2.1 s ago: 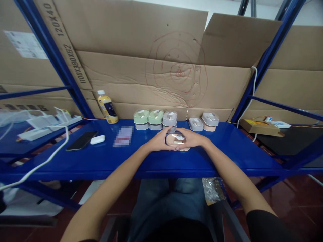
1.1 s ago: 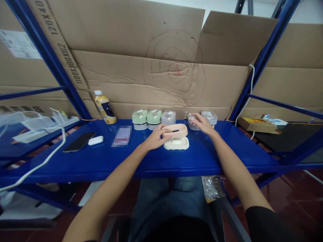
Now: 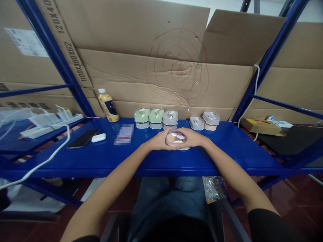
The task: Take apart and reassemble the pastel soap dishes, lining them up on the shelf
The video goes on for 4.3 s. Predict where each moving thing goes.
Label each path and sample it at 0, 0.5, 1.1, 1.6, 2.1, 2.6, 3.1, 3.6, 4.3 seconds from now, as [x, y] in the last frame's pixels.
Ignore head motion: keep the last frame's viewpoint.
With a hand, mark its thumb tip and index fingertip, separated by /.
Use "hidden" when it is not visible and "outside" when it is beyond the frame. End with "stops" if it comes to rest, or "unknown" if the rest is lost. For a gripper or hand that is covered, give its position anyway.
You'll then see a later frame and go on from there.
pink soap dish tray: [177, 140] [176, 140] [185, 126] [196, 116] [199, 117] stops
gray soap dish tray: [171, 116] [171, 116] [171, 116] [171, 116] [171, 116] [172, 116] [174, 126] [177, 139] [177, 140]
clear soap dish lid: [177, 137] [176, 138] [186, 124] hidden hidden hidden hidden hidden hidden
clear soap dish lid: hidden hidden hidden hidden hidden [172, 114] [174, 123] [177, 137] [189, 121]
left hand: [176, 150]/[177, 129] [175, 150]/[176, 132] [173, 134]/[169, 121] [171, 132]/[169, 125] [170, 132]/[168, 125] [167, 127]/[164, 122] [165, 122]/[174, 126] [174, 148]/[176, 130] [175, 149]/[178, 140]
right hand: [177, 149]/[172, 133] [177, 150]/[171, 132] [188, 131]/[187, 118] [193, 117]/[200, 113] [179, 122]/[182, 110] [174, 122]/[173, 111] [188, 133]/[182, 121] [180, 149]/[174, 132] [193, 121]/[192, 123]

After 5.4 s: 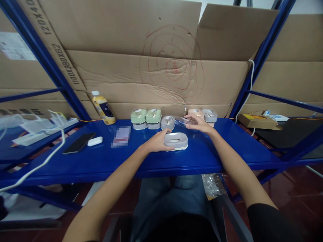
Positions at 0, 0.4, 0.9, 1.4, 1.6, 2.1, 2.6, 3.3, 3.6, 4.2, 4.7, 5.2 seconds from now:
gray soap dish tray: [176, 139] [177, 139] [175, 139] [180, 136] [178, 128] [181, 120] stops
gray soap dish tray: [168, 122] [168, 122] [168, 122] [168, 122] [168, 122] [165, 123] [166, 133] [175, 138] [174, 133] [176, 137] stops
clear soap dish lid: [183, 121] [178, 134] [176, 136] [182, 134] [180, 126] hidden hidden hidden hidden hidden hidden hidden
clear soap dish lid: hidden hidden hidden hidden hidden [166, 121] [167, 132] [187, 121] [187, 120] [182, 123] [176, 136] [176, 136]
left hand: [174, 149]/[173, 133] [175, 150]/[171, 123] [175, 150]/[172, 125] [170, 137]/[170, 132] [170, 136]/[170, 132] [162, 130]/[163, 129] [167, 131]/[163, 121] [174, 149]/[176, 136] [172, 138]/[173, 136] [173, 143]/[173, 131] [174, 149]/[170, 124] [173, 148]/[171, 127]
right hand: [186, 127]/[184, 119] [182, 142]/[178, 129] [178, 146]/[175, 132] [185, 145]/[183, 132] [179, 134]/[182, 125] [168, 133]/[167, 121] [165, 142]/[170, 130] [188, 117]/[186, 117] [188, 114]/[187, 117] [185, 132]/[181, 120] [179, 144]/[173, 131] [179, 144]/[173, 130]

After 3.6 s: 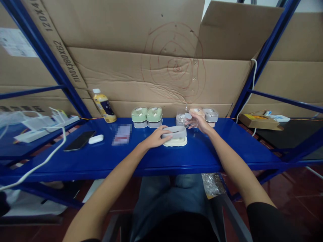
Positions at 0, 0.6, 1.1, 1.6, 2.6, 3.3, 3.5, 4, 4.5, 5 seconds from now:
gray soap dish tray: [175, 132] [176, 136] [177, 137] [177, 137] [172, 135] [167, 122] stops
green soap dish tray: [154, 114] [154, 114] [154, 114] [154, 114] [154, 114] [156, 114] [155, 111] [177, 135] [171, 136] [173, 137]
clear soap dish lid: [188, 120] [183, 122] [177, 135] [177, 135] [172, 133] [167, 120] hidden hidden hidden hidden
clear soap dish lid: hidden hidden hidden hidden hidden hidden hidden [177, 132] [171, 134] [176, 127]
left hand: [173, 137]/[174, 135] [174, 142]/[173, 130] [174, 148]/[171, 123] [174, 147]/[172, 126] [160, 133]/[161, 125] [160, 120]/[161, 110] [160, 118]/[159, 106] [174, 144]/[178, 130] [173, 146]/[169, 126] [172, 146]/[169, 124]
right hand: [190, 113]/[188, 116] [186, 131]/[182, 119] [180, 143]/[173, 130] [180, 143]/[173, 129] [173, 145]/[173, 126] [167, 130]/[168, 122] [167, 125]/[169, 117] [181, 139]/[176, 125] [171, 145]/[172, 129] [178, 134]/[176, 124]

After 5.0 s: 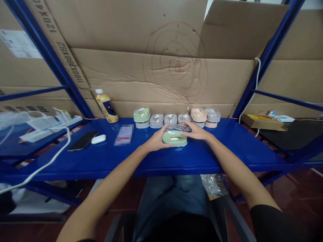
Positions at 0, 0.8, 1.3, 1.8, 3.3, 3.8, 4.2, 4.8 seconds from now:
green soap dish tray: [175, 138] [165, 121] [175, 136] [174, 135] [182, 113] [182, 115] stops
gray soap dish tray: [157, 121] [157, 121] [157, 121] [157, 121] [157, 121] [156, 120] [159, 136] [179, 138]
clear soap dish lid: [178, 128] [193, 114] [184, 128] [174, 133] [182, 111] hidden hidden hidden
clear soap dish lid: hidden hidden hidden hidden hidden hidden [159, 134] [177, 132]
left hand: [174, 147]/[170, 124] [161, 126]/[162, 125] [174, 143]/[171, 129] [174, 145]/[168, 124] [164, 130]/[163, 125] [163, 130]/[161, 121] [162, 143]/[154, 132] [175, 146]/[174, 125]
right hand: [180, 134]/[178, 124] [192, 116]/[191, 111] [183, 136]/[179, 123] [177, 143]/[172, 128] [173, 115]/[182, 108] [177, 118]/[182, 113] [173, 132]/[174, 126] [177, 139]/[175, 125]

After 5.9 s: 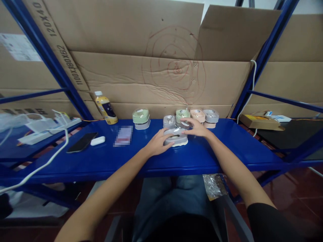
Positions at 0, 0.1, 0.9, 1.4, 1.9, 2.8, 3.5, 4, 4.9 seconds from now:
gray soap dish tray: [176, 136] [176, 137] [176, 138] [172, 135] [166, 116] [169, 115] stops
green soap dish tray: [141, 116] [141, 116] [141, 116] [141, 116] [141, 116] [143, 115] [176, 134] [174, 138] [170, 131]
clear soap dish lid: [185, 124] [179, 130] [175, 136] [173, 133] [166, 114] hidden hidden hidden hidden
clear soap dish lid: hidden hidden hidden hidden hidden hidden [176, 132] [177, 129] [190, 118]
left hand: [173, 143]/[174, 134] [174, 144]/[173, 131] [175, 147]/[174, 129] [171, 145]/[171, 129] [171, 118]/[161, 112] [149, 119]/[133, 110] [173, 144]/[174, 127] [174, 147]/[172, 129] [167, 133]/[168, 132]
right hand: [181, 133]/[179, 121] [180, 138]/[176, 124] [176, 146]/[170, 130] [175, 140]/[174, 123] [202, 107]/[197, 113] [198, 111]/[193, 115] [177, 143]/[174, 122] [177, 138]/[175, 124] [185, 123]/[186, 115]

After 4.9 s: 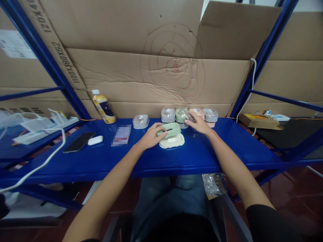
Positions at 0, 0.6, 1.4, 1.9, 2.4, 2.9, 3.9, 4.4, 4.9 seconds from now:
green soap dish tray: [169, 130] [174, 136] [174, 138] [174, 137] [167, 140] [163, 139] [155, 121] stops
gray soap dish tray: [141, 121] [141, 121] [141, 121] [141, 121] [141, 121] [141, 121] [140, 122] [162, 139] [178, 138]
clear soap dish lid: [190, 117] [174, 135] [174, 136] [174, 135] [167, 138] [163, 137] [155, 119] stops
clear soap dish lid: [141, 119] [141, 119] [141, 119] [141, 119] [141, 119] [141, 119] [139, 120] [161, 138] [176, 133]
left hand: [166, 132]/[167, 132] [176, 147]/[168, 123] [175, 148]/[173, 125] [174, 147]/[174, 128] [166, 150]/[162, 133] [161, 148]/[161, 136] [152, 130]/[146, 121] [167, 158]/[166, 143] [175, 148]/[174, 127]
right hand: [184, 122]/[185, 114] [175, 147]/[169, 127] [175, 149]/[168, 129] [176, 147]/[169, 127] [172, 149]/[166, 131] [169, 145]/[166, 128] [172, 132]/[172, 127] [171, 152]/[165, 128] [177, 142]/[174, 129]

